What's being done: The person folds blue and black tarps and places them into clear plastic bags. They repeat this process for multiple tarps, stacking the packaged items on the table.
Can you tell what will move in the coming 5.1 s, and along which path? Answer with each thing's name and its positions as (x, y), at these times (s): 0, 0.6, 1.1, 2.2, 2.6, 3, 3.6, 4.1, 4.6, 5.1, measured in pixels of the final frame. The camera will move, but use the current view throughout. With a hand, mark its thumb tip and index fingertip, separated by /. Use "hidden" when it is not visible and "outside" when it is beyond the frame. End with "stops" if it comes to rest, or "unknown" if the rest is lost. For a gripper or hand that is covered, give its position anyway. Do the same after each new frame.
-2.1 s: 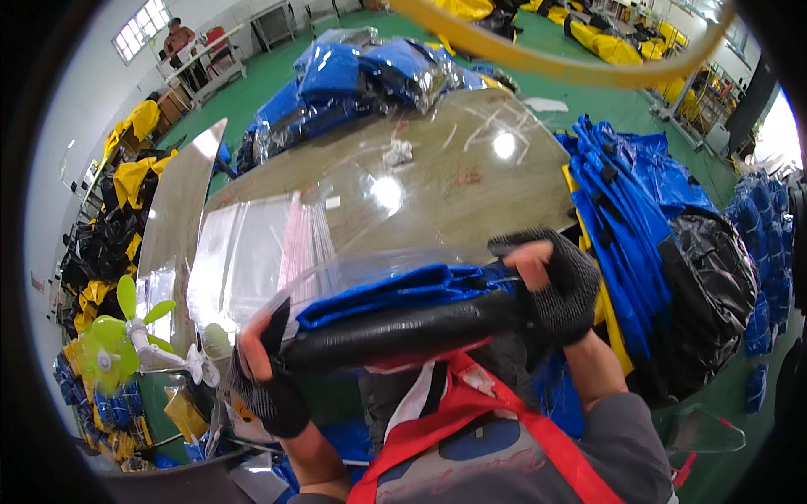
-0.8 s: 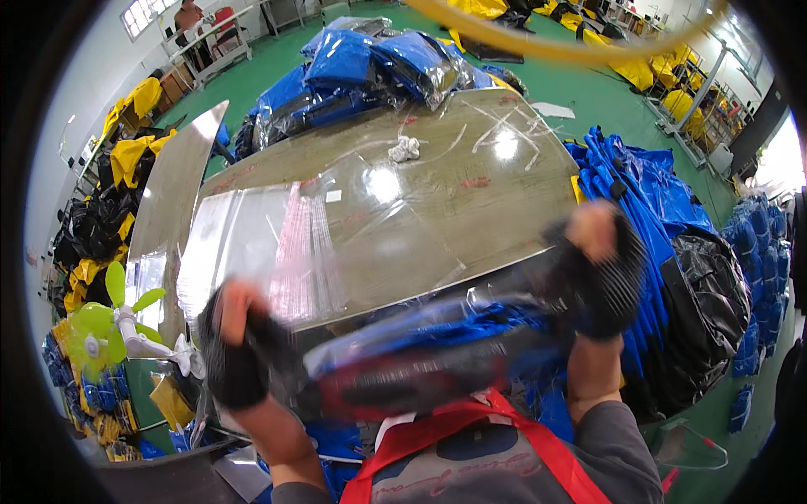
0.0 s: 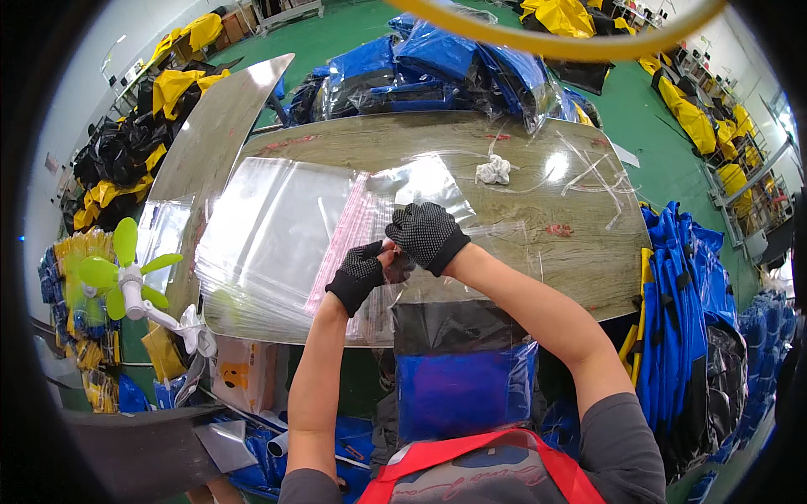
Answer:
blue and black tarp: (463, 372) (478, 356) (515, 366) (617, 30) (617, 30) hidden hidden hidden hidden hidden
clear plastic bag: (463, 346) (481, 334) (517, 355) (633, 37) (633, 37) hidden hidden hidden hidden hidden
blue and black tarp: (709, 309) (709, 309) (709, 309) (706, 328) (690, 335) (645, 334) (611, 305) (447, 268) (452, 272) (458, 285)
left hand: (390, 250)/(400, 247) (371, 245)/(386, 246) (409, 327)/(427, 303) (337, 223)/(316, 204) (508, 220)/(513, 226) (637, 227)/(629, 219) (476, 206)/(474, 204) (288, 242)/(298, 240) (284, 260)/(291, 260) (276, 260)/(280, 262)
right hand: (401, 237)/(402, 231) (518, 226)/(510, 230) (546, 328)/(541, 312) (672, 228)/(674, 227) (660, 354)/(661, 347) (541, 447)/(535, 434) (401, 422)/(402, 412) (565, 288)/(576, 268) (640, 256)/(641, 254) (537, 421)/(525, 382)

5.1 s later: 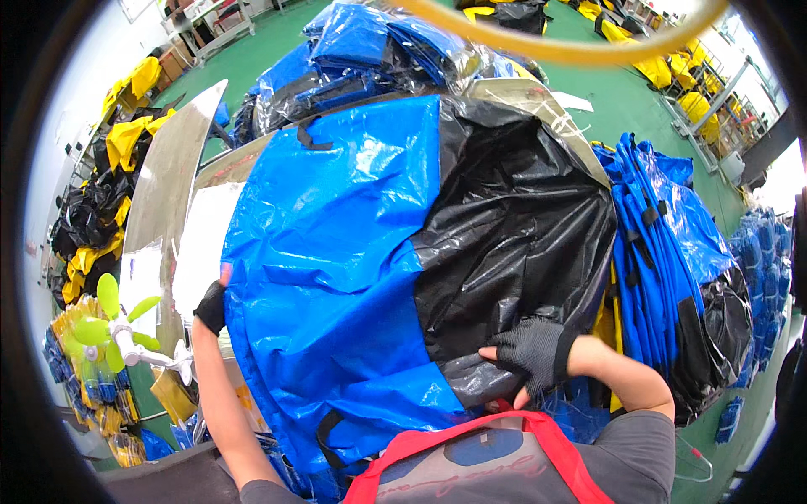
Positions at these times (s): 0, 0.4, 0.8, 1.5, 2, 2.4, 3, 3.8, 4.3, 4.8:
blue and black tarp: (410, 265) (437, 278) (434, 256) (420, 307) (474, 356) (437, 346) (450, 354) (427, 320) (397, 317) (416, 312)
left hand: (235, 280)/(242, 281) (261, 257)/(240, 249) (469, 434)/(495, 406) (412, 296)/(414, 263) (204, 348)/(197, 334) (472, 346)/(490, 303) (428, 438)/(445, 420) (452, 339)/(468, 320) (247, 409)/(235, 400) (268, 329)/(246, 332)
right hand: (511, 385)/(490, 348) (536, 405)/(538, 386) (431, 210)/(425, 174) (526, 322)/(509, 275) (519, 396)/(514, 376) (538, 306)/(552, 256) (520, 375)/(519, 327) (496, 268)/(505, 256) (502, 266)/(508, 257) (504, 261)/(521, 232)

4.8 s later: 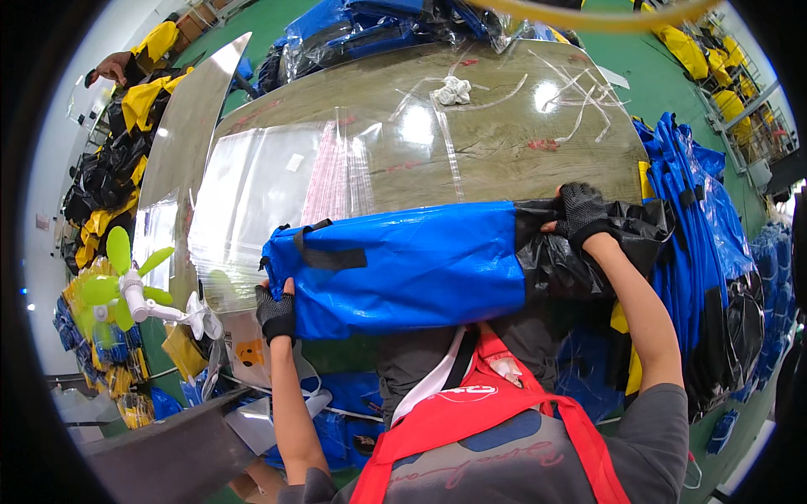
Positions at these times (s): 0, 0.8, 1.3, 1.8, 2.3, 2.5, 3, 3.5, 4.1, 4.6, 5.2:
blue and black tarp: (454, 265) (443, 218) (465, 216) (406, 231) (390, 239) (381, 240) (446, 221) (471, 223) (463, 269) (537, 208) (543, 230)
clear plastic bag: hidden hidden hidden hidden hidden hidden hidden hidden (302, 199) (302, 199) (367, 174)
left hand: (289, 279)/(264, 283) (416, 254)/(395, 208) (523, 218)/(513, 173) (445, 215)/(451, 185) (256, 268)/(263, 266) (245, 278)/(262, 267) (502, 196)/(464, 155) (512, 202)/(502, 164) (512, 209)/(515, 195) (490, 207)/(471, 198) (416, 191)/(399, 163)
right hand: (542, 222)/(560, 194) (536, 214)/(533, 175) (613, 211)/(627, 196) (473, 253)/(462, 219) (386, 258)/(391, 209) (370, 255)/(375, 214) (386, 279)/(382, 259) (474, 245)/(490, 191) (529, 291)/(525, 277) (578, 248)/(566, 232) (591, 263)/(575, 251)

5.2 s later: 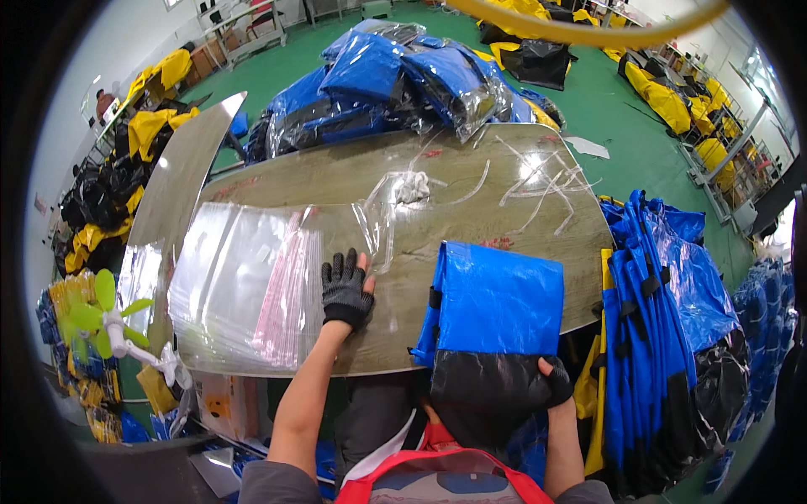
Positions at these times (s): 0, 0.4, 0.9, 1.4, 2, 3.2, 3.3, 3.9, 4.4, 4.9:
blue and black tarp: (494, 328) (481, 357) (399, 390) (390, 402) (384, 409) (414, 410) (413, 409) (419, 410) (415, 412) (411, 410)
clear plastic bag: (322, 271) (364, 316) (350, 319) (355, 316) (380, 311) (403, 363) (403, 362) (408, 366) (400, 385) (409, 393)
left hand: (374, 284)/(360, 255) (377, 335)/(375, 312) (357, 349)/(366, 328) (356, 382)/(352, 353) (332, 400)/(326, 373) (365, 418)/(367, 391) (364, 428)/(365, 400) (381, 445)/(368, 415) (371, 444)/(362, 411) (365, 407)/(368, 383)
right hand: (541, 360)/(527, 347) (547, 370)/(531, 359) (461, 412)/(454, 386) (418, 318)/(424, 320) (454, 371)/(452, 374) (465, 401)/(464, 377) (464, 414)/(465, 382) (466, 433)/(465, 402) (473, 433)/(476, 400) (454, 433)/(470, 389)

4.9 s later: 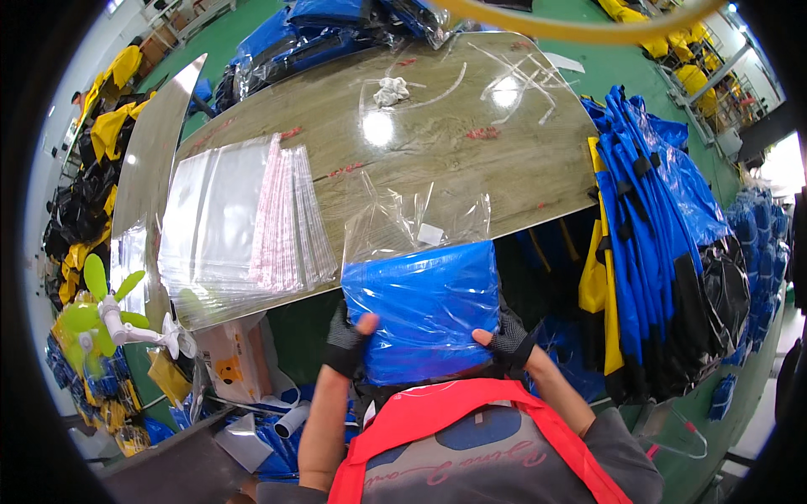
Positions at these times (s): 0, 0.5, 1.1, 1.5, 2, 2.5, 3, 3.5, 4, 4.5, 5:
blue and black tarp: (422, 315) (422, 309) (407, 237) (403, 211) (476, 132) (458, 105) (432, 186) (443, 194) (385, 280) (360, 383) (404, 300)
clear plastic bag: (420, 283) (418, 283) (392, 231) (387, 204) (455, 101) (443, 79) (432, 186) (443, 194) (385, 284) (371, 396) (400, 280)
left hand: (374, 317)/(373, 296) (372, 342)/(371, 323) (451, 318)/(447, 297) (494, 285)/(502, 216) (489, 259)/(454, 217) (446, 305)/(428, 202) (422, 215)/(356, 158) (329, 198)/(334, 159) (175, 251)/(244, 210) (209, 377)/(179, 349) (306, 212)/(313, 218)
right hand: (472, 332)/(478, 285) (466, 311)/(462, 278) (466, 299)/(480, 235) (474, 255)/(489, 214) (579, 193)/(549, 170) (535, 191)/(498, 171) (496, 225)/(523, 163) (540, 145)/(520, 140) (516, 414)/(558, 211) (568, 264)/(544, 247) (462, 173)/(464, 176)

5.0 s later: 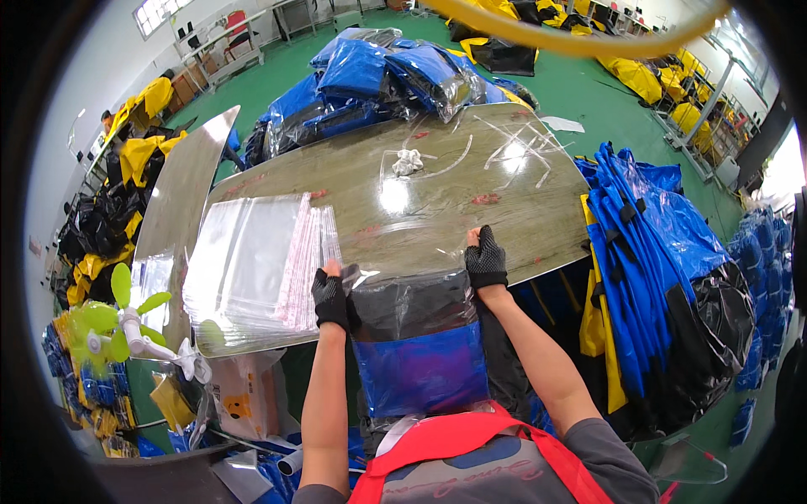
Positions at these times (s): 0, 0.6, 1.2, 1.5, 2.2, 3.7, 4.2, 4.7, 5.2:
blue and black tarp: (416, 343) (430, 352) (420, 352) (413, 332) (416, 355) (565, 104) stops
clear plastic bag: (414, 325) (428, 333) (420, 334) (411, 324) (415, 346) (565, 104) stops
blue and black tarp: (696, 252) (696, 252) (696, 252) (696, 252) (696, 252) (630, 311) (526, 218) (422, 268) (418, 268)
left hand: (333, 264)/(338, 269) (346, 245)/(359, 247) (329, 245)/(341, 249) (312, 265)/(329, 261) (353, 331)/(336, 315) (571, 217)/(550, 212) (265, 210)/(256, 197) (267, 280)/(245, 264) (393, 286)/(387, 254)
right hand: (468, 235)/(470, 238) (363, 246)/(361, 242) (457, 208)/(466, 224) (470, 220)/(454, 228) (530, 263)/(535, 250) (487, 423)/(480, 414) (496, 271)/(502, 230) (513, 245)/(511, 250) (510, 140)/(528, 133)

